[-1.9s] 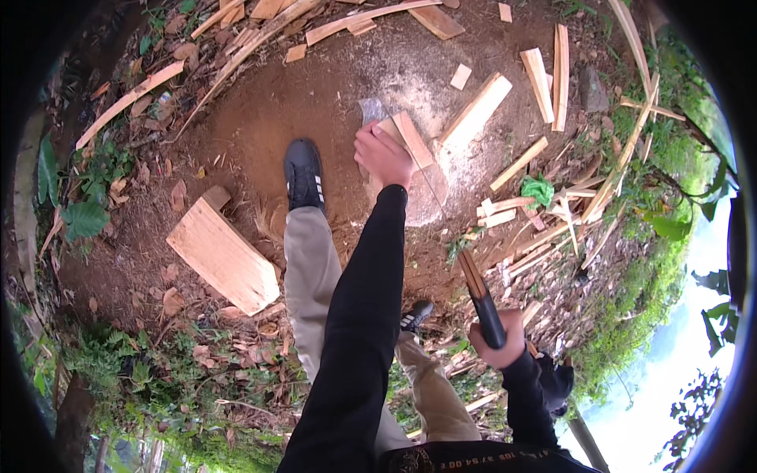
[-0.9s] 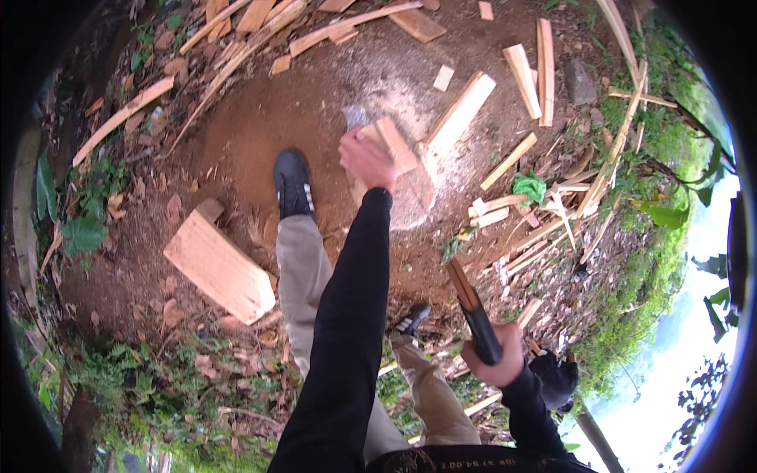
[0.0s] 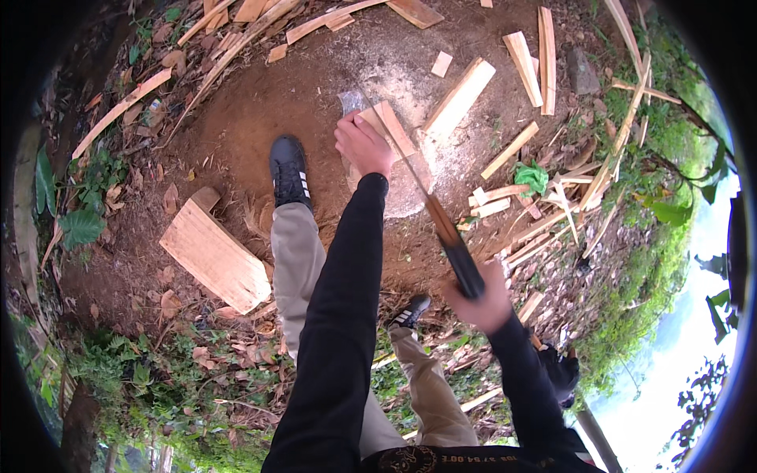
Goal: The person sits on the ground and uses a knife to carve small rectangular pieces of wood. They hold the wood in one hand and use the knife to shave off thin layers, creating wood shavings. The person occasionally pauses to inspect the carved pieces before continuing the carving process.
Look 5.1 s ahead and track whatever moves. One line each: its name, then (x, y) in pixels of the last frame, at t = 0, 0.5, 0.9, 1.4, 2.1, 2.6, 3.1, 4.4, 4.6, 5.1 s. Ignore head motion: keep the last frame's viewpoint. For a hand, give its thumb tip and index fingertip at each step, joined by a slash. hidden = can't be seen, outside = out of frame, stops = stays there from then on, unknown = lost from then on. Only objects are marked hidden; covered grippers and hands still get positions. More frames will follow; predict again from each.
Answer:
hand saw with orange and black handle: (420, 186) (412, 168) (415, 181) (433, 226) (427, 207) (434, 197) (501, 234) (547, 220) (510, 222) (459, 245)
small rectangular wood block: (374, 123) (366, 118) (363, 121) (371, 123) (369, 119) (371, 132) (365, 137) (418, 170) (417, 149) (417, 163)
small rectangular wood block: (395, 129) (393, 126) (389, 126) (396, 127) (399, 126) (385, 116) stops
left hand: (357, 118)/(355, 114) (351, 117)/(349, 114) (355, 115)/(353, 112) (357, 116)/(356, 113) (356, 114)/(354, 111) (353, 120)/(353, 117) (375, 127)/(353, 112) (406, 157)/(414, 158) (392, 144)/(411, 145) (398, 157)/(409, 147)
right hand: (452, 293)/(467, 304) (441, 276)/(458, 283) (455, 300)/(469, 309) (458, 345)/(473, 352) (451, 326)/(462, 333) (469, 315)/(481, 323) (497, 339)/(502, 345) (503, 261)/(501, 269) (467, 267)/(468, 275) (399, 259)/(402, 264)

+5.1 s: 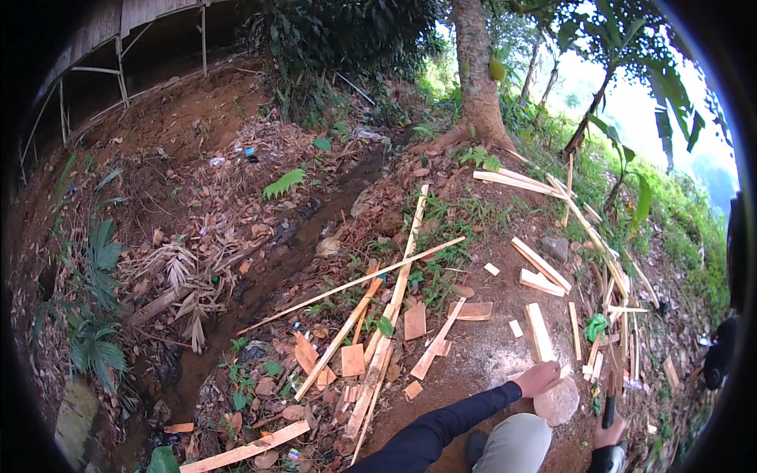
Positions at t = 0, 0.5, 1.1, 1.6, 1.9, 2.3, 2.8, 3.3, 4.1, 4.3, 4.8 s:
hand saw with orange and black handle: (613, 372) (548, 307) (510, 300) (478, 335) stops
small rectangular wood block: (563, 371) (561, 373) (559, 375) (559, 375) (559, 375) (559, 375) (559, 375) (561, 379) (570, 386) (554, 397) (581, 362)
small rectangular wood block: (520, 374) (520, 374) (520, 374) (520, 374) (520, 374) (520, 374) (521, 376) (528, 362) (549, 367) (545, 360) (536, 363)
left hand: (551, 381)/(551, 371) (549, 362)/(542, 368) (491, 341)/(497, 342) (464, 361)/(465, 362) (464, 363)/(461, 358) (498, 377)/(496, 374) (504, 387)/(503, 378) (511, 365)/(510, 372) (534, 372)/(532, 377) (533, 370)/(529, 374) (522, 369)/(521, 375)
right hand: (598, 410)/(601, 412) (535, 365)/(537, 364) outside outside outside (575, 390)/(580, 387) (551, 377)/(548, 374) (558, 382)/(559, 380) (558, 403)/(562, 393) (549, 413)/(553, 399) (568, 384)/(574, 373)

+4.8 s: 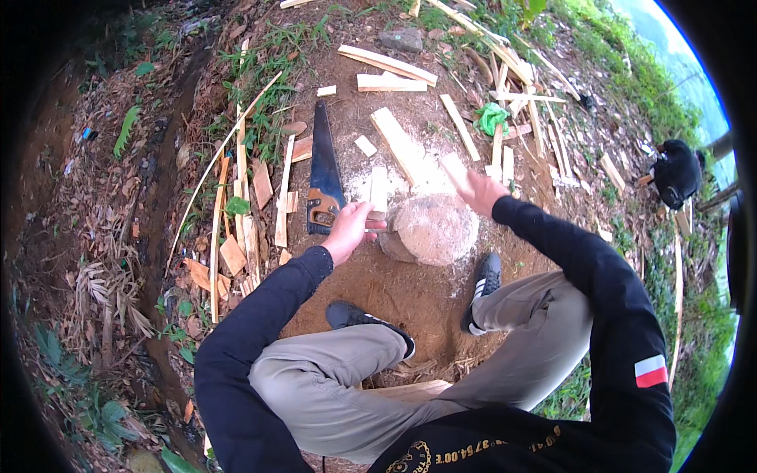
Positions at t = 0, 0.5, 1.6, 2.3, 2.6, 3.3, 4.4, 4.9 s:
small rectangular wood block: (457, 173) (459, 170) (429, 153) (432, 180) (422, 180) (419, 178) (432, 128) (447, 139)
small rectangular wood block: (378, 192) (385, 184) (419, 206) (405, 189) (398, 196) (402, 193) (338, 164) (360, 157)
left hand: (368, 202)/(374, 208) (377, 202)/(362, 193) (408, 215)/(389, 196) (401, 211)/(377, 192) (400, 213)/(378, 195) (398, 215)/(377, 197) (310, 108)/(353, 106) (337, 106)/(363, 90)
right hand: (458, 199)/(465, 181) (452, 187)/(464, 176) (432, 202)/(433, 186) (427, 207)/(422, 199) (427, 203)/(421, 196) (426, 203)/(432, 191) (452, 124)/(433, 160) (449, 147)/(428, 135)

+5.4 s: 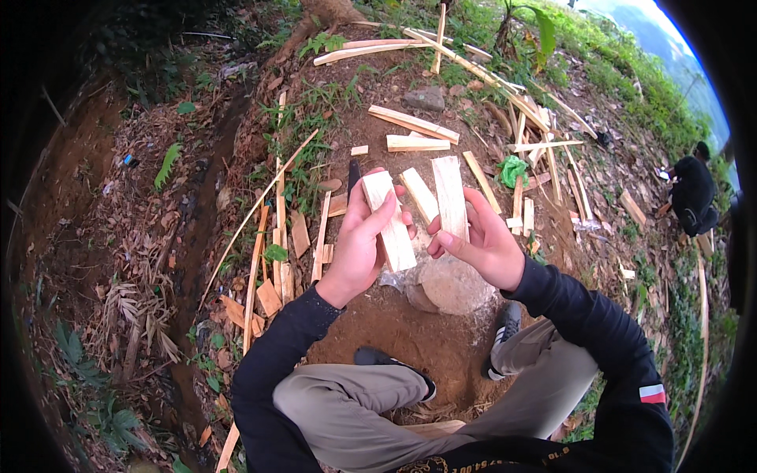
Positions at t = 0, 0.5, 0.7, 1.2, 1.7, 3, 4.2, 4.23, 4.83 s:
small rectangular wood block: (451, 199) (456, 223) (463, 221) (455, 226) (457, 226) (448, 200) (326, 186) stops
small rectangular wood block: (389, 221) (397, 235) (400, 228) (413, 232) (411, 232) (411, 192) (439, 215) (436, 217) (435, 239)
left hand: (386, 194)/(385, 171) (368, 184)/(405, 181) (374, 184)/(402, 177) (405, 200)/(408, 191) (395, 201)/(397, 198) (429, 226)/(416, 205) (434, 238)/(425, 213) (431, 236)/(420, 208) (436, 246)/(420, 227)
right hand: (444, 234)/(444, 189) (467, 193)/(436, 212) (469, 192)/(436, 209) (443, 225)/(447, 204) (447, 221)/(449, 205) (455, 209)/(458, 206) (456, 219)/(449, 195) (458, 221)/(451, 197) (444, 257)/(442, 233)

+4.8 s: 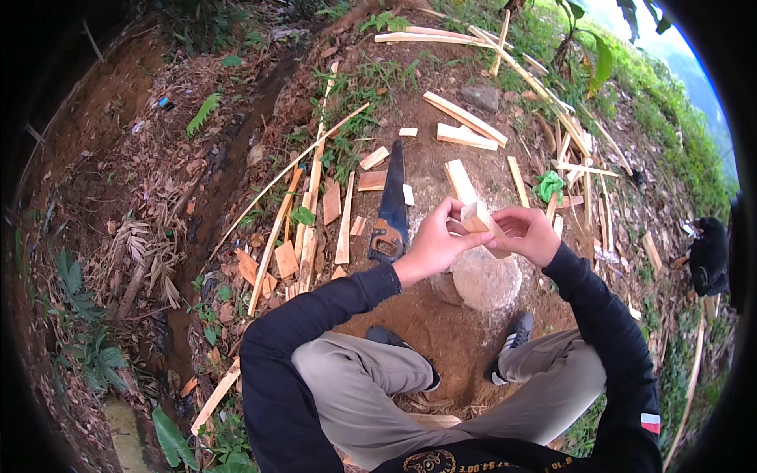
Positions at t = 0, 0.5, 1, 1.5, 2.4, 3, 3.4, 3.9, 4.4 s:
small rectangular wood block: (374, 157) (374, 157) (375, 161) (388, 154) (444, 194) stops
small rectangular wood block: (485, 228) (491, 252) (520, 276) (521, 262) (553, 200) (535, 278) (516, 252) (568, 187) (592, 145)
left hand: (485, 235)/(472, 214) (427, 251)/(420, 239) (366, 170)/(361, 155) (393, 154)/(380, 153) (558, 167)/(568, 185) (560, 254)/(552, 273) (540, 230)/(534, 247) (594, 168)/(587, 182) (627, 142)/(609, 130)
right hand: (491, 247)/(492, 225) (498, 262)/(501, 244) (533, 282)/(529, 263) (536, 268)/(532, 251) (553, 198)/(566, 195) (535, 430)/(541, 444) (525, 445)/(528, 448) outside (599, 447)/(595, 458)

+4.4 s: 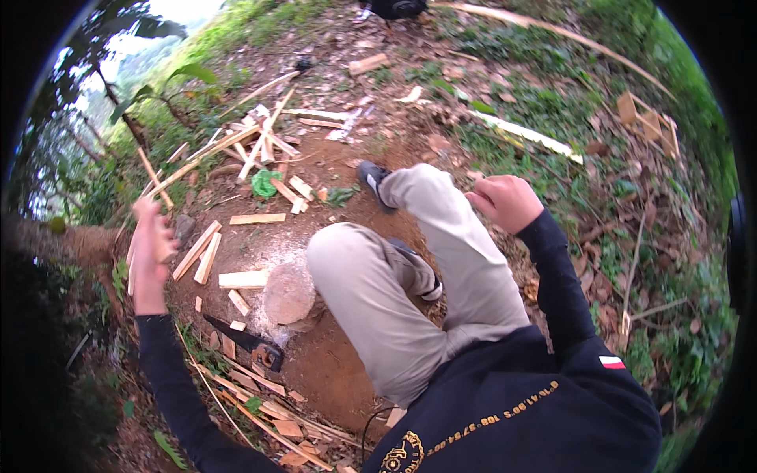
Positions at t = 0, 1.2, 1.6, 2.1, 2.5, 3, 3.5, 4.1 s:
small rectangular wood block: (161, 234) hidden hidden hidden (296, 274) (297, 252) (269, 258) (229, 255)
narrow dark metal knife: hidden (370, 113) (371, 114) (376, 116) (352, 136) (321, 82) (314, 203) (266, 234)
left hand: (154, 206)/(156, 208) (304, 264)/(293, 255) (302, 264)/(295, 258) (299, 268)/(296, 264) (303, 277)/(291, 267) (305, 251)/(293, 246) (276, 255)/(270, 259) (241, 243)/(236, 249)
right hand: (470, 196)/(489, 197) (369, 128)/(365, 125) (373, 129)/(372, 128) (372, 117)/(376, 119) (349, 143)/(348, 142) (330, 100)/(344, 99) (328, 204)/(339, 198) (282, 226)/(296, 238)

